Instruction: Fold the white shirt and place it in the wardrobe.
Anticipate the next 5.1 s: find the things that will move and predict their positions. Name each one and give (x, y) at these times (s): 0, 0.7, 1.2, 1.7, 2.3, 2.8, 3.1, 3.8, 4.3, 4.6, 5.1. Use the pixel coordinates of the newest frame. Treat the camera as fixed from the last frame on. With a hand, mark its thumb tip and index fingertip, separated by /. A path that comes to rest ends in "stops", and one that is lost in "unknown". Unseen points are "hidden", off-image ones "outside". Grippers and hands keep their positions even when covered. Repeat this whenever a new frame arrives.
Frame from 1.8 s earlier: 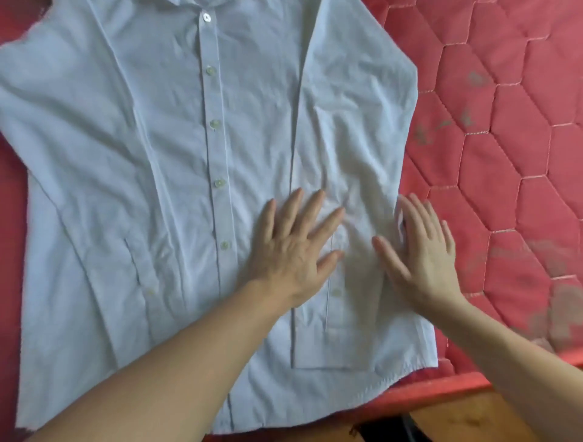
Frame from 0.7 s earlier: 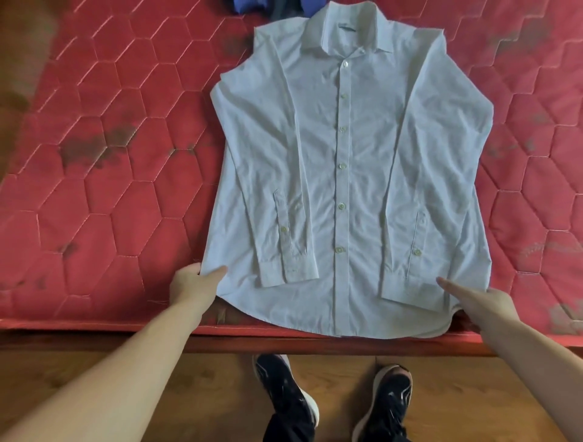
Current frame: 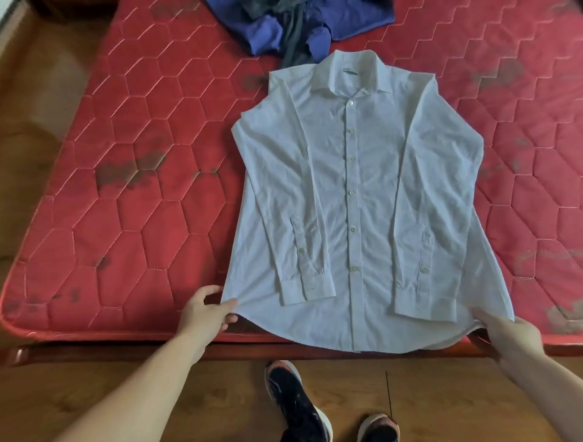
white button-up shirt: (353, 205) (357, 226) (351, 223) (355, 189) (363, 163) (356, 178) (358, 164) (362, 152) (359, 141) stops
left hand: (235, 302)/(223, 288) (219, 325)/(240, 303) (217, 300)/(228, 295) (203, 237)/(219, 230) (242, 129)/(238, 141) (266, 145)/(267, 144) (264, 101)/(265, 113) (276, 91)/(281, 93) (301, 86)/(293, 71) (320, 121)/(309, 103) (274, 117)/(267, 100)
right hand: (469, 316)/(476, 320) (536, 344)/(542, 309) (558, 372)/(522, 342) (552, 291)/(545, 282) (500, 155)/(496, 160) (435, 171)/(435, 171) (444, 116)/(444, 128) (456, 97)/(443, 101) (431, 86)/(445, 73) (371, 123)/(374, 108) (424, 119)/(433, 107)

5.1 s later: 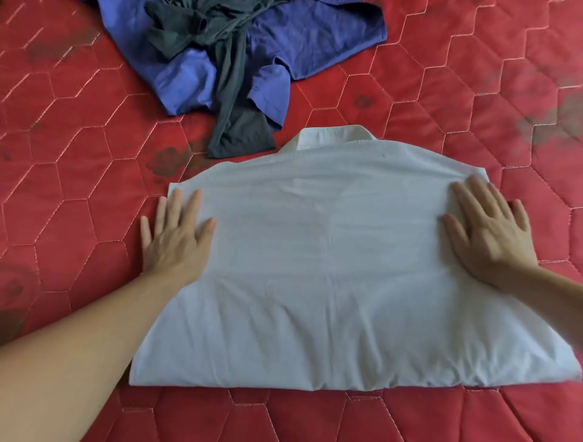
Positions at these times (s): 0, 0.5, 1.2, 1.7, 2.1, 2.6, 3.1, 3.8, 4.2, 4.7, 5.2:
white button-up shirt: (339, 269) (339, 269) (331, 295) (385, 345) (391, 358) (394, 428) outside (296, 426) (306, 409) (300, 417) outside
left hand: (207, 220)/(195, 192) (245, 324)/(231, 282) (476, 395)/(463, 326) outside outside outside outside outside outside/(167, 412) outside/(200, 436) outside
right hand: (448, 216)/(460, 185) (400, 328)/(405, 283) (532, 413)/(496, 364) outside/(574, 408) (564, 408)/(553, 417) outside (380, 332)/(374, 312) (318, 433)/(323, 387) outside outside outside

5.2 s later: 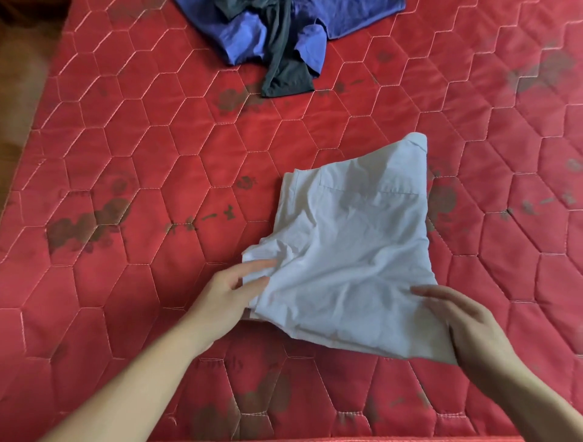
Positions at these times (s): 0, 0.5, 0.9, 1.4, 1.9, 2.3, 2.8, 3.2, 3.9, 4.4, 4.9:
white button-up shirt: (353, 255) (359, 258) (361, 293) (363, 286) (369, 259) (369, 248) (366, 242) (366, 242) (372, 243) (375, 250) (409, 196)
left hand: (266, 281)/(280, 255) (246, 324)/(298, 285) (254, 337)/(275, 345) (290, 264)/(281, 280) (303, 249)/(302, 252) (377, 272)/(368, 228) (361, 267)/(344, 224) (358, 260)/(347, 225) (354, 254)/(333, 253) (327, 226)/(343, 227) (382, 221)/(359, 214)
right hand: (423, 305)/(407, 294) (433, 332)/(408, 296) (436, 351)/(415, 345) (434, 282)/(421, 281) (442, 229)/(456, 255) (436, 214)/(451, 240) (364, 245)/(363, 218) (359, 228)/(365, 193) (369, 231)/(389, 232) (385, 242)/(371, 237) (416, 245)/(409, 209)

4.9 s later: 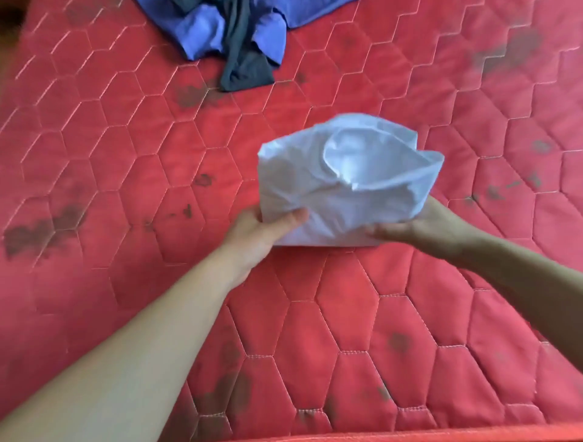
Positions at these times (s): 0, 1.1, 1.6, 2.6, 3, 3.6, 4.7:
white button-up shirt: (344, 187) (341, 238) (337, 249) (346, 289) (245, 159) hidden hidden
left hand: (319, 214)/(305, 208) (350, 244)/(339, 206) (330, 240)/(319, 213) (333, 261)/(318, 272) (135, 42)/(172, 128) unknown
right hand: (360, 238)/(356, 201) (367, 192)/(379, 204) (345, 224)/(349, 200) (359, 279)/(369, 269) outside/(316, 134) unknown

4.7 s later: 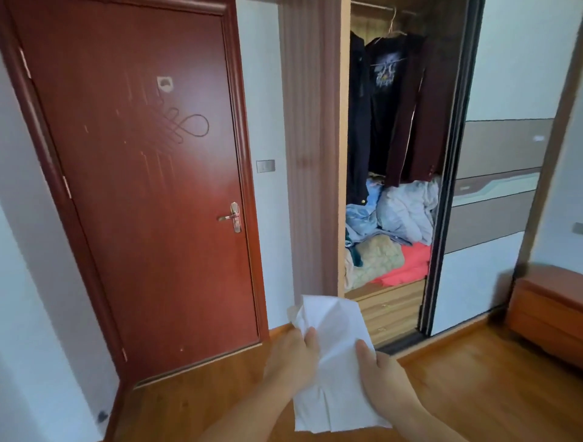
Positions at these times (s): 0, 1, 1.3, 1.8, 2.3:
white button-up shirt: (335, 365) (472, 233) (520, 224) (552, 206) (567, 201)
left hand: (310, 324)/(306, 351) (461, 216)/(460, 224) (508, 208)/(504, 220) (540, 191)/(538, 199) (554, 187)/(553, 195)
right hand: (364, 334)/(354, 361) (494, 216)/(485, 231) (542, 211)/(530, 224) (571, 193)/(563, 205) (581, 190)/(578, 201)

